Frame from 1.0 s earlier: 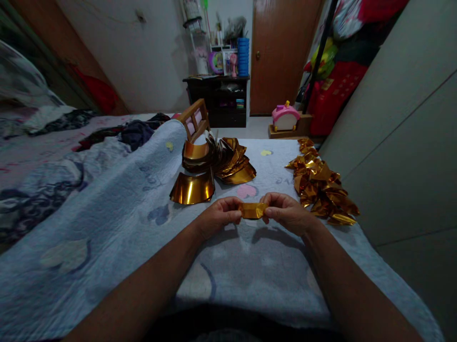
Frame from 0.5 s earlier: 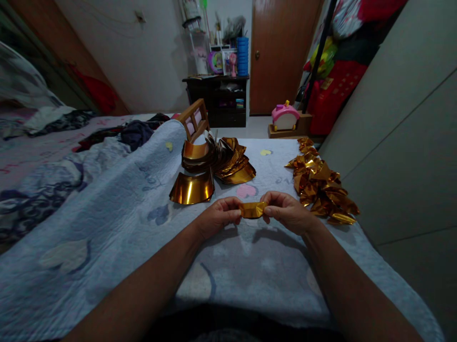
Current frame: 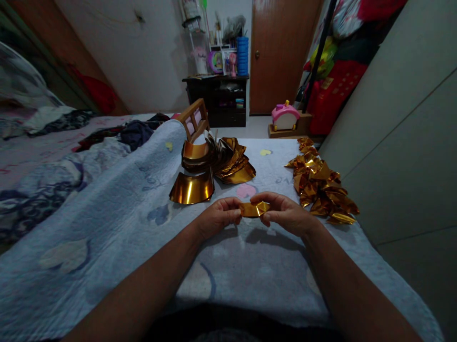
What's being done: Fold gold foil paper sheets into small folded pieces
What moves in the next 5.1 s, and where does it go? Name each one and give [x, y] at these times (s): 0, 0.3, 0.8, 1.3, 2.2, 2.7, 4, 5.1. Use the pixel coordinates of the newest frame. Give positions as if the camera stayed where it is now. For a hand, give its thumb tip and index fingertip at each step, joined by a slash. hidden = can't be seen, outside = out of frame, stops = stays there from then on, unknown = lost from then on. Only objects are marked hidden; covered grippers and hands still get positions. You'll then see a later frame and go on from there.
left hand: [241, 213]/[242, 212] [242, 216]/[242, 214] [242, 215]/[243, 213] [240, 213]/[240, 211] [240, 212]/[240, 205] [240, 208]/[245, 200] [240, 208]/[238, 205] [239, 209]/[239, 207]
right hand: [262, 220]/[253, 201] [262, 221]/[254, 204] [261, 221]/[254, 206] [264, 212]/[261, 206] [263, 213]/[262, 210] [261, 214]/[259, 211] [264, 210]/[262, 207] [266, 213]/[263, 209]

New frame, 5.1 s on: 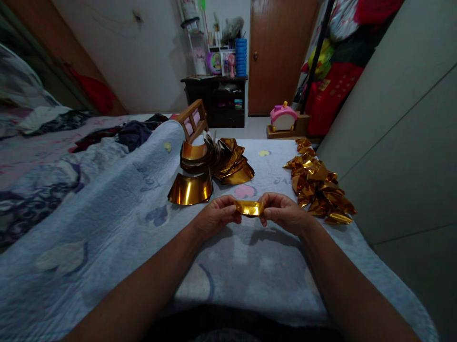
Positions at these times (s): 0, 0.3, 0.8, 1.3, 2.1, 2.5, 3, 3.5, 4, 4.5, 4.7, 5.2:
small folded gold foil piece: [249, 208] [250, 210] [249, 209] [249, 209] [252, 207] [253, 203] [259, 197] [313, 174] [319, 180] [312, 176] [313, 172] [283, 175]
left hand: [238, 209]/[238, 208] [238, 210]/[239, 209] [238, 209]/[238, 208] [238, 209]/[238, 207] [242, 212]/[242, 210] [239, 212]/[246, 213] [239, 210]/[248, 201] [239, 211]/[247, 203] [239, 212]/[247, 207] stops
right hand: [264, 214]/[262, 210] [265, 213]/[263, 211] [265, 213]/[262, 211] [264, 212]/[263, 211] [263, 191]/[261, 198] [261, 197]/[262, 199] [270, 193]/[272, 192] [318, 175]/[321, 172] [327, 172]/[331, 172] [318, 177]/[320, 175] [320, 175]/[324, 175] [299, 180]/[299, 176]

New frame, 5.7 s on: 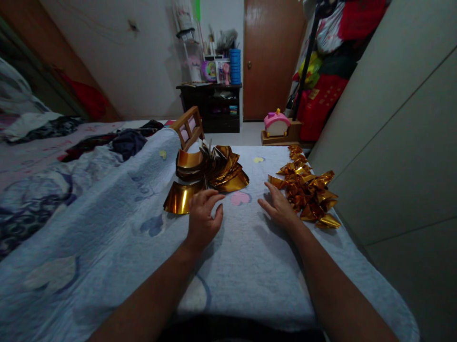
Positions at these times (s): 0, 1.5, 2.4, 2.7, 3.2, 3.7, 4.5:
gold foil sheet with white back: hidden [207, 189] [249, 208] [245, 202] [243, 207] [254, 211] [250, 206]
left hand: [220, 205]/[224, 198] [208, 200]/[209, 204] [234, 224]/[240, 223] [234, 218]/[236, 217] [235, 217]/[236, 218] [235, 224]/[244, 225] [238, 217]/[227, 189]
right hand: [259, 201]/[262, 183] [286, 185]/[292, 179] [280, 187]/[279, 185] [255, 217]/[251, 206] [258, 213]/[256, 211] [261, 202]/[264, 190] [260, 205]/[260, 201]

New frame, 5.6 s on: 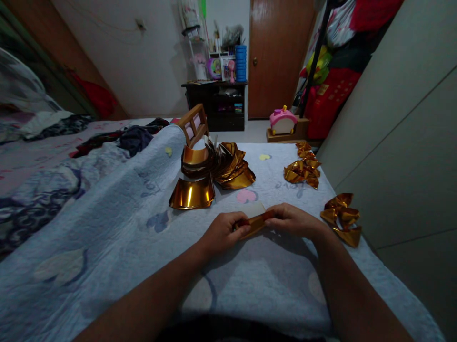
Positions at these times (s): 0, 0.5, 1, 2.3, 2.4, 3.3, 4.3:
left hand: [249, 229]/[250, 231] [243, 220]/[242, 209] [244, 223]/[243, 215] [248, 214]/[245, 215] stops
right hand: [266, 225]/[260, 228] [263, 218]/[261, 214] [264, 221]/[257, 205] [261, 213]/[262, 213] [261, 213]/[261, 214] [261, 211]/[263, 214] [262, 207]/[264, 213]

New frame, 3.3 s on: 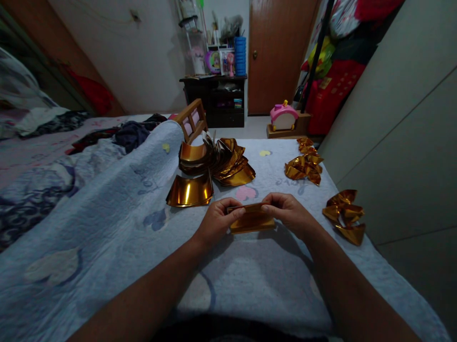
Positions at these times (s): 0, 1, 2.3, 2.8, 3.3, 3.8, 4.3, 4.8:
left hand: [246, 211]/[244, 212] [245, 210]/[243, 210] [243, 209]/[239, 209] [243, 211]/[241, 211] [238, 212]/[240, 211] [241, 213]/[246, 221] [247, 227]/[245, 219] [247, 233]/[245, 218]
right hand: [260, 209]/[263, 211] [262, 205]/[264, 210] [263, 203]/[265, 210] [262, 206]/[262, 210] [262, 207]/[260, 210] [262, 207]/[257, 207] [257, 211]/[254, 213] [246, 224]/[254, 214]

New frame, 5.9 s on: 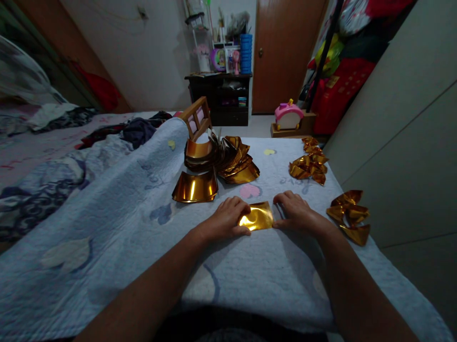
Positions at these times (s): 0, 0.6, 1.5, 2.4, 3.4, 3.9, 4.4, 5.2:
gold foil sheet with white back: [256, 217] [253, 217] [252, 208] [258, 210] [255, 210] [255, 215] [253, 193] [251, 203]
left hand: [250, 232]/[249, 216] [250, 232]/[250, 218] [249, 214]/[251, 217] [243, 200]/[242, 205] [246, 206]/[244, 198] [245, 206]/[247, 203] [239, 206]/[249, 201] [241, 213]/[246, 213]
right hand: [276, 222]/[273, 206] [259, 231]/[257, 223] [255, 212]/[251, 214] [275, 193]/[267, 189] [266, 207]/[264, 196] [265, 204]/[264, 200] [269, 201]/[264, 199] [265, 211]/[262, 213]

